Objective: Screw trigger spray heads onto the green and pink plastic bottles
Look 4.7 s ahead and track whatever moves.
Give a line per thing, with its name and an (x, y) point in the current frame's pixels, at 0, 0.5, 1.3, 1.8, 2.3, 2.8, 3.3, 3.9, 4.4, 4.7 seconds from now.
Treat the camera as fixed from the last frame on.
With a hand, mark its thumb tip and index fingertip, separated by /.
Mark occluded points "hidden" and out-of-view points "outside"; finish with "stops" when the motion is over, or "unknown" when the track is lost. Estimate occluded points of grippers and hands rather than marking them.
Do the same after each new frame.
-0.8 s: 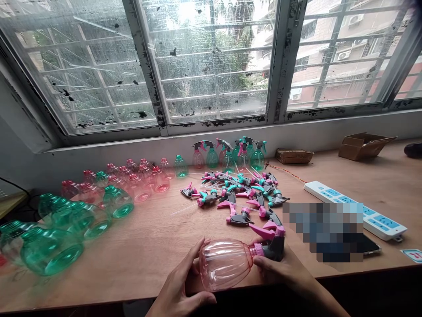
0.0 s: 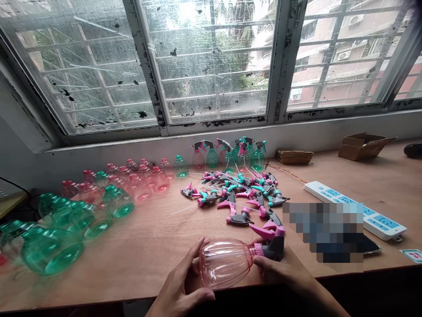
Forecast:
left hand: (214, 291)/(205, 238) (208, 284)/(206, 239) (214, 291)/(202, 236) (208, 282)/(205, 238) (208, 281)/(205, 238) (217, 297)/(206, 238) (210, 292)/(204, 238) (215, 300)/(202, 237) (207, 287)/(202, 237) (212, 289)/(202, 236)

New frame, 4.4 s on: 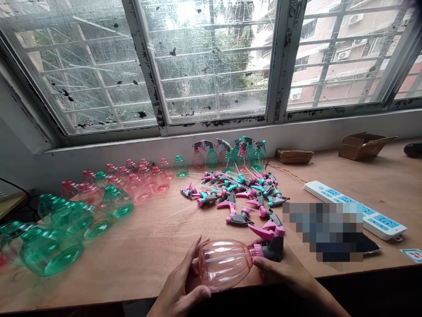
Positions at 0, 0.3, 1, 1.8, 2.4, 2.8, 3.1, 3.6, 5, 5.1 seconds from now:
left hand: (207, 287)/(202, 237) (212, 290)/(202, 237) (214, 292)/(204, 238) (212, 294)/(205, 239) (210, 290)/(206, 241) (210, 290)/(205, 241) (211, 291)/(206, 241) (213, 300)/(204, 241) stops

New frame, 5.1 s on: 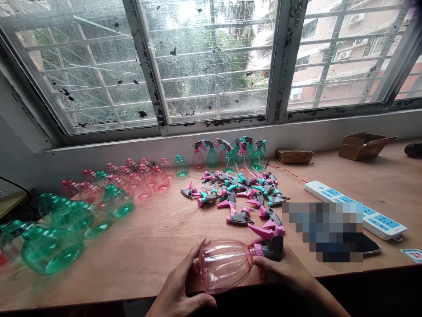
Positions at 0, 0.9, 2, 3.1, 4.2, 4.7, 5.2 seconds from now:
left hand: (215, 302)/(205, 239) (209, 288)/(206, 240) (210, 288)/(206, 240) (208, 288)/(206, 240) (214, 294)/(206, 239) stops

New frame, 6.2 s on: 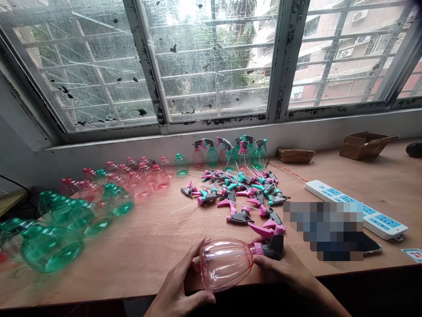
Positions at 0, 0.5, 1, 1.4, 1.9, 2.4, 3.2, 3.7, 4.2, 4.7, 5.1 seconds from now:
left hand: (213, 297)/(205, 238) (214, 297)/(207, 239) (214, 295)/(206, 239) (214, 295)/(206, 239) (214, 298)/(207, 239) (215, 299)/(206, 239) (204, 278)/(204, 237) (214, 298)/(206, 240) (214, 300)/(207, 240) (214, 290)/(205, 237) (214, 293)/(205, 238)

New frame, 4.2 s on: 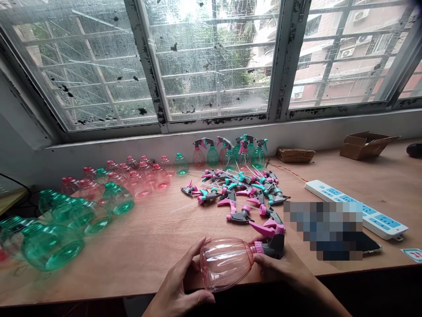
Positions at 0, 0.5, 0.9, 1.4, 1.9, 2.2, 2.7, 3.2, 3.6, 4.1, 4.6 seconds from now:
left hand: (214, 298)/(207, 239) (214, 289)/(205, 236) (214, 291)/(205, 237) (213, 291)/(204, 236) (214, 293)/(204, 236) (214, 292)/(205, 236) (214, 293)/(205, 237) (214, 292)/(204, 236) (214, 294)/(203, 236) (213, 300)/(205, 237) (205, 280)/(204, 236)

